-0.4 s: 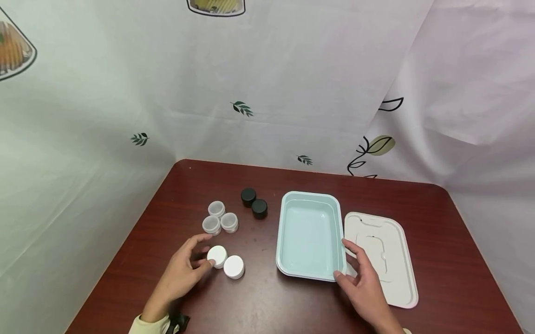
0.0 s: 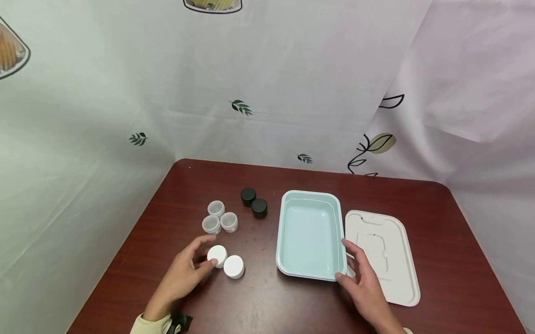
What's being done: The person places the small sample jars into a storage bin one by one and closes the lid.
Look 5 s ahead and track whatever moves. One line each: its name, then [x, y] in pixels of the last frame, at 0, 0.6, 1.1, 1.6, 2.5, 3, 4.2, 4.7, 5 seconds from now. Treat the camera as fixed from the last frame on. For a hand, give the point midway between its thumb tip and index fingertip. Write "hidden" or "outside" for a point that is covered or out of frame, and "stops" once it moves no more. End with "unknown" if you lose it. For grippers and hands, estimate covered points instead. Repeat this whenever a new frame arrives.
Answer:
small white jar: [217, 256] [218, 256] [215, 246] [239, 221] [312, 204] [320, 212] stops
left hand: [212, 252] [214, 257] [210, 246] [231, 222] [309, 205] [318, 212] [314, 211] [301, 196] [268, 206]

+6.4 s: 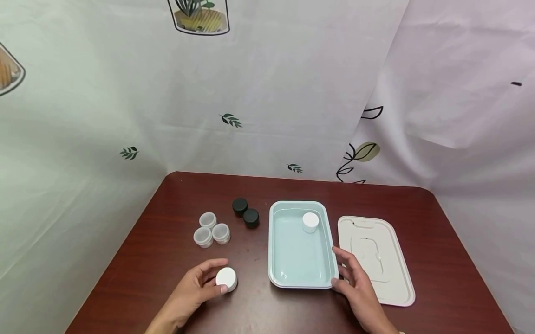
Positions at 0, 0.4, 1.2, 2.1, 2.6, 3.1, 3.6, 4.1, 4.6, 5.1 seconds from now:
small white jar: [227, 279] [230, 282] [236, 259] [289, 226] [311, 235] stops
left hand: [222, 278] [223, 282] [228, 260] [284, 225] [308, 233] [311, 236] [310, 239] [309, 237] [298, 221] [236, 206]

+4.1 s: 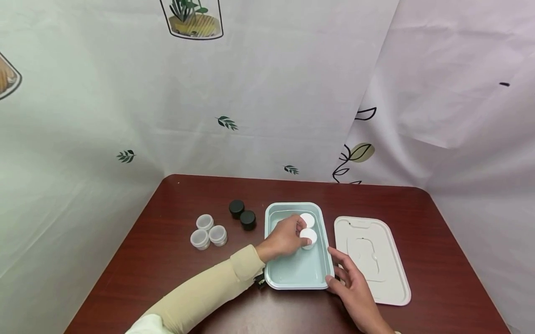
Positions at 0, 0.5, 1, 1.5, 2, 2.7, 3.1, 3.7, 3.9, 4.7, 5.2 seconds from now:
small translucent jar: [200, 239] [200, 239] [200, 239] [200, 239] [200, 239] [199, 238] [197, 231] [237, 219] [256, 219] [309, 249] [314, 254]
left hand: [305, 237] [294, 222] [232, 208] [189, 222] [192, 238] [191, 239] [188, 231] [230, 219] [250, 219] [308, 250] [313, 258]

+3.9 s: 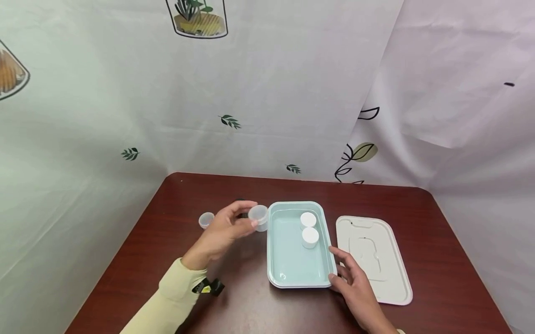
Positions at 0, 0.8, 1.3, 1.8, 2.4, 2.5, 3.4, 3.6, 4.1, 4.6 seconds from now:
small translucent jar: [259, 217] [311, 247] [316, 253] stops
left hand: [253, 217] [310, 249] [315, 257] [312, 256] [311, 254] [310, 252] [217, 196] [203, 197] [196, 209] [203, 220]

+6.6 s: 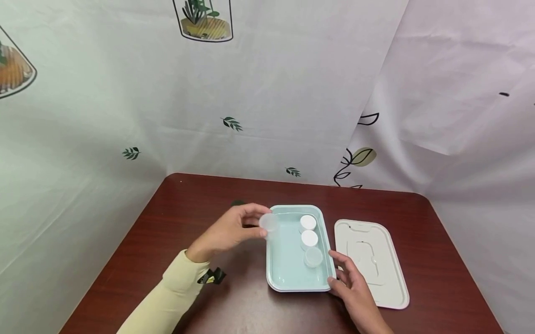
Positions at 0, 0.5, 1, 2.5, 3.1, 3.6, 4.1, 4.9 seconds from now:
small translucent jar: [269, 225] [303, 259] [312, 272] [318, 274] stops
left hand: [266, 226] [300, 264] [311, 277] [316, 281] [300, 251] [247, 214] [212, 217] [214, 235]

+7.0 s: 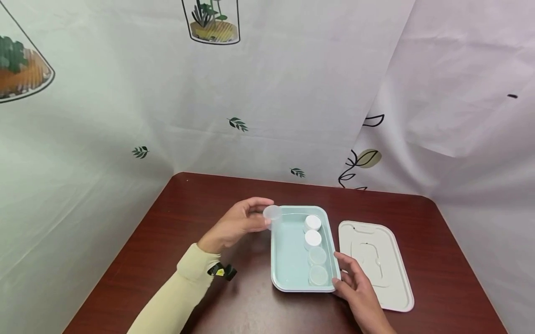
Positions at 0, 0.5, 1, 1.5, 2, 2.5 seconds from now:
small translucent jar: [273, 216] [295, 221] [300, 227] [302, 228] [301, 227] [296, 228]
left hand: [267, 215] [293, 221] [294, 227] [292, 226] [295, 226] [285, 206]

